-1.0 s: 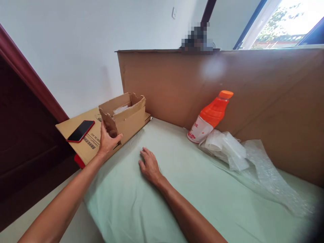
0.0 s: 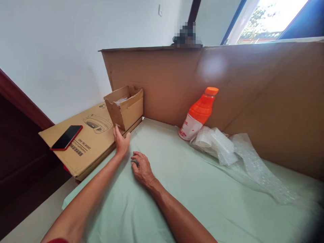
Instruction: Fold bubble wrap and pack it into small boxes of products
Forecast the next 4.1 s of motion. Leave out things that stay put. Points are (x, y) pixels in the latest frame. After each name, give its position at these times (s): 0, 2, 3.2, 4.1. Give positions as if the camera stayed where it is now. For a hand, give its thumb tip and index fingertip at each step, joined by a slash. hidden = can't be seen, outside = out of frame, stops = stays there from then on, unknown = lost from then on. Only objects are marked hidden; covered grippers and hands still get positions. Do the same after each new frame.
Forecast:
small cardboard box with red snack bags: hidden (227, 241) (248, 211) (248, 211)
bubble wrap sheet: (258, 165) (258, 165) outside outside
left hand: (130, 134)/(118, 126) outside/(179, 236) outside outside

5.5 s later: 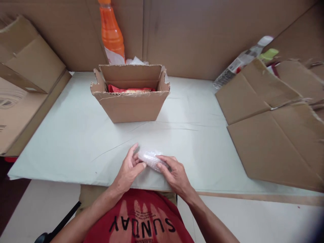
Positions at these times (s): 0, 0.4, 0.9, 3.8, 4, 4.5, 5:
small cardboard box with red snack bags: (132, 96) (132, 96) (133, 96) outside outside (14, 98) (14, 98)
bubble wrap sheet: (151, 159) (153, 161) (171, 151) hidden hidden hidden hidden
left hand: (144, 160)/(138, 143) (146, 157)/(144, 141) (117, 101)/(124, 99) outside outside (61, 142)/(46, 135) (119, 153)/(120, 144)
right hand: (160, 162)/(156, 156) (159, 164)/(157, 160) (177, 151)/(176, 153) (86, 130)/(79, 117) (95, 131)/(87, 124) (91, 134)/(85, 128) (171, 113)/(170, 106)

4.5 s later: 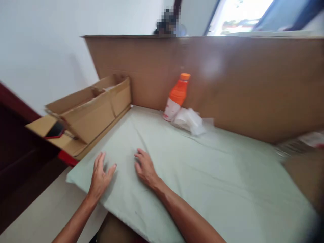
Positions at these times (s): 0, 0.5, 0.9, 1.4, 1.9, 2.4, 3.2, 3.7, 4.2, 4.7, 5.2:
small cardboard box with white and blue pouches: (306, 182) (306, 182) outside (230, 178) (184, 171) (172, 143) (177, 141) (186, 143) stops
bubble wrap sheet: (194, 122) (194, 122) (194, 122) (194, 122) (194, 122) (194, 122) (227, 154) (215, 190) (217, 190) (238, 207) (218, 212)
left hand: (112, 163)/(103, 152) (159, 200)/(161, 187) (177, 212)/(182, 202) (170, 203)/(163, 179) (165, 191)/(156, 174) (162, 155)/(154, 147) (161, 155)/(154, 148) (161, 179)/(155, 164) (175, 200)/(178, 189) (187, 209)/(188, 193) (205, 230)/(188, 195)
right hand: (135, 164)/(132, 156) (228, 175)/(227, 166) outside (315, 223)/(301, 220) (237, 193)/(217, 183) (210, 151)/(203, 146) (235, 162)/(236, 164) (215, 206)/(218, 198) (231, 207)/(227, 198) (273, 220)/(260, 214) (245, 195)/(235, 189)

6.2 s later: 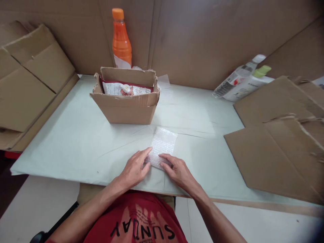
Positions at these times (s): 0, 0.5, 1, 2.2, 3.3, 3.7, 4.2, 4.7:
small cardboard box with white and blue pouches: (127, 98) (127, 98) (127, 98) (130, 102) (128, 123) (148, 115) (95, 97) (74, 72)
bubble wrap sheet: (163, 146) (163, 147) (161, 152) (191, 123) (120, 124) (120, 124) (120, 124) hidden
left hand: (147, 163)/(152, 149) (152, 165)/(159, 153) (150, 157)/(152, 144) (113, 115)/(123, 115) (97, 146)/(86, 131) (121, 140)/(114, 125) (94, 131)/(80, 117) (85, 99)/(80, 94)
right hand: (164, 162)/(159, 156) (167, 165)/(161, 162) (166, 166)/(162, 160) (195, 127)/(196, 126) (170, 128)/(170, 121) (160, 132)/(164, 130) (119, 104)/(121, 93) unknown

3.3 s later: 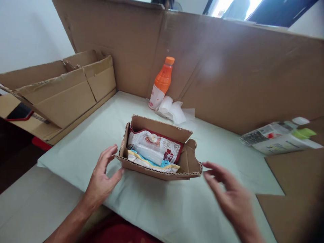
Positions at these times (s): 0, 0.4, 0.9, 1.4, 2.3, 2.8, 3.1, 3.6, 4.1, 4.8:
small cardboard box with white and blue pouches: (157, 151) (176, 147) (129, 116) (118, 90) stops
small cardboard box with purple-white tissue packs: (296, 219) (296, 219) (296, 219) (296, 219) (296, 219) (296, 219) (272, 206) (233, 183) (188, 168) (163, 145)
left hand: (122, 167)/(117, 148) (144, 166)/(140, 148) (119, 146)/(111, 130) (118, 113)/(114, 107) (121, 120)/(122, 118) (151, 170)/(154, 157) (178, 240)/(188, 217) (148, 170)/(147, 154) (153, 168)/(152, 153) (142, 149)/(138, 144)
right hand: (203, 172)/(202, 164) (184, 169)/(188, 167) (147, 126)/(150, 117) unknown

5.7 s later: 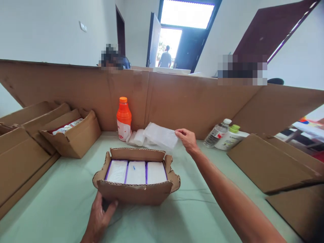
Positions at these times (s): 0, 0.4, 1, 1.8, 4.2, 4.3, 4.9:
small cardboard box with purple-white tissue packs: (136, 178) (134, 177) (135, 185) (135, 185) (135, 185) (135, 185) (154, 178)
bubble wrap sheet: (162, 136) (190, 158) outside outside (142, 172) (136, 175) (136, 175)
left hand: (115, 196)/(111, 189) (109, 202)/(100, 185) outside/(165, 240) outside (125, 170)/(118, 181) (91, 186)/(94, 173) (120, 206)/(119, 185)
right hand: (176, 131)/(176, 133) (209, 156)/(208, 159) outside outside/(160, 238) (162, 165)/(158, 168) (188, 181)/(181, 176) (173, 190)/(173, 184)

